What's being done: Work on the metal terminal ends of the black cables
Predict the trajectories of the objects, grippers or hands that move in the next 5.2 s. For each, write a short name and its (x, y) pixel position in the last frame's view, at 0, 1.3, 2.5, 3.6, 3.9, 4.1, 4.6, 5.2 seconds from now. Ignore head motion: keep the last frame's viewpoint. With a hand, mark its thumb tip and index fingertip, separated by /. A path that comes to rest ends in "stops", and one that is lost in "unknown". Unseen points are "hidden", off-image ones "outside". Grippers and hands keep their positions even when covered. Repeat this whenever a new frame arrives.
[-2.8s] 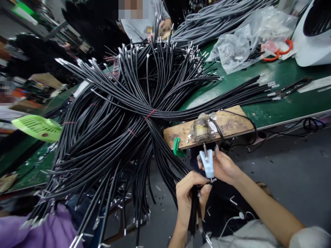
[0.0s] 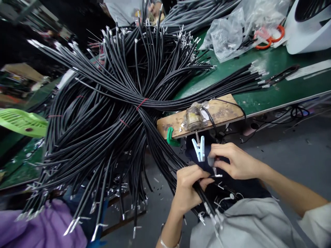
left hand: (211, 177)/(210, 182) (202, 171)/(197, 177) (213, 187)/(217, 181) (201, 171)/(203, 170) (198, 168)/(203, 173) (197, 168)/(200, 184) (198, 169)/(202, 180) (202, 175)/(199, 178)
right hand: (215, 161)/(213, 165) (200, 136)/(192, 149) (227, 192)/(216, 186) (204, 160)/(208, 168) (202, 162)/(200, 164) (208, 158)/(203, 158) (202, 164)/(204, 166) (197, 141)/(201, 150)

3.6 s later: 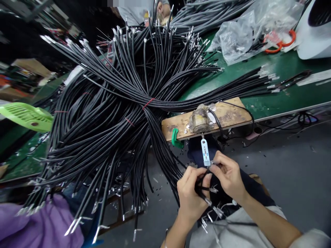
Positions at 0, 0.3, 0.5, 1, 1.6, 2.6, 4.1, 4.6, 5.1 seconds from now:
left hand: (206, 176)/(208, 174) (203, 172)/(207, 177) (202, 172)/(204, 189) (202, 173)/(207, 185) (208, 180)/(204, 182) (210, 178)/(208, 181) (209, 172)/(209, 189) (213, 178)/(212, 181) (209, 183)/(206, 183)
right hand: (209, 164)/(213, 173) (208, 166)/(205, 168) (214, 163)/(208, 162) (208, 169)/(210, 171) (204, 144)/(206, 154) (213, 181)/(213, 181) (212, 172)/(214, 172) (216, 170)/(213, 170) (208, 144)/(207, 157)

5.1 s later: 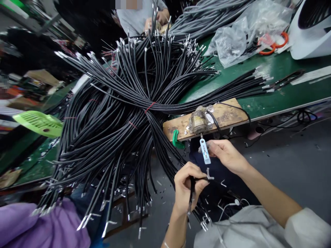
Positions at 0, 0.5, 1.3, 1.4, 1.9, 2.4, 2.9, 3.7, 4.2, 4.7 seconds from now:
left hand: (209, 181)/(206, 181) (208, 170)/(207, 172) (207, 175)/(209, 175) (207, 173)/(208, 173) (210, 173)/(211, 177) (208, 172)/(212, 175) (212, 167)/(216, 166) (207, 167)/(207, 184) (208, 175)/(209, 184) (208, 179)/(205, 180)
right hand: (207, 144)/(207, 156) (209, 139)/(202, 153) (214, 166)/(215, 172) (213, 163)/(214, 170) (211, 165)/(211, 160) (214, 169)/(213, 156) (222, 163)/(222, 158) (210, 169)/(210, 164) (212, 170)/(210, 172) (206, 143)/(204, 153)

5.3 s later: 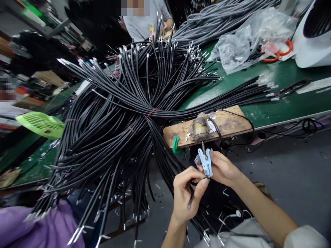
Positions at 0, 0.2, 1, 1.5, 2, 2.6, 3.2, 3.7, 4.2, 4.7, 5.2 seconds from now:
left hand: (207, 179)/(207, 185) (208, 182)/(208, 187) (210, 184)/(212, 185) (208, 179)/(211, 186) (212, 182)/(214, 189) (212, 180)/(214, 181) (208, 181)/(212, 191) (211, 183)/(213, 188) (209, 183)/(211, 195) (210, 191)/(213, 199) (200, 179)/(205, 191)
right hand: (210, 150)/(199, 163) (217, 149)/(206, 160) (215, 175)/(218, 184) (215, 173)/(212, 176) (228, 161)/(227, 167) (220, 178)/(219, 182) (216, 170)/(218, 181) (211, 170)/(217, 179) (212, 186)/(210, 182) (212, 182)/(218, 186) (209, 176)/(208, 185)

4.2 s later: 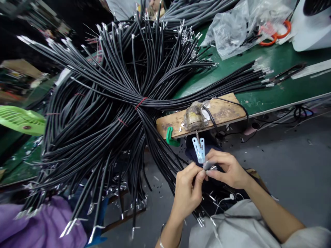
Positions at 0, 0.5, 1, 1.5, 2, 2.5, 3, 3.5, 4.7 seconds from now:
red-banded bundle of black cables: (141, 104) (141, 104) (140, 104) (138, 104) (139, 102) (137, 102) (138, 102) (138, 104) (132, 106)
left hand: (204, 170)/(206, 181) (205, 178)/(208, 185) (195, 168)/(200, 178) (206, 176)/(206, 178) (192, 171)/(193, 174) (185, 170)/(185, 172) (200, 168)/(202, 171) (202, 178)/(205, 178) (176, 189)/(167, 172)
right hand: (207, 173)/(205, 170) (207, 169)/(213, 173) (204, 164)/(203, 173) (204, 170)/(213, 179) (197, 138)/(197, 152) (202, 139)/(194, 149) (203, 139)/(191, 150) (218, 146)/(210, 151) (197, 214)/(190, 185)

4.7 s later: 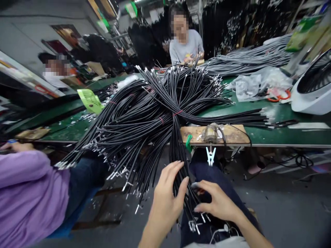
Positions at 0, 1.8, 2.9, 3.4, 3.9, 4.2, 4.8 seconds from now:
red-banded bundle of black cables: (177, 114) (153, 113) (191, 115) (187, 115) (184, 118) (188, 118) (188, 118)
left hand: (184, 180)/(183, 164) (277, 168)/(301, 149) (198, 197)/(196, 198) (197, 197)/(198, 193) (205, 192)/(207, 186) (198, 185)/(198, 182) (203, 184)/(205, 184)

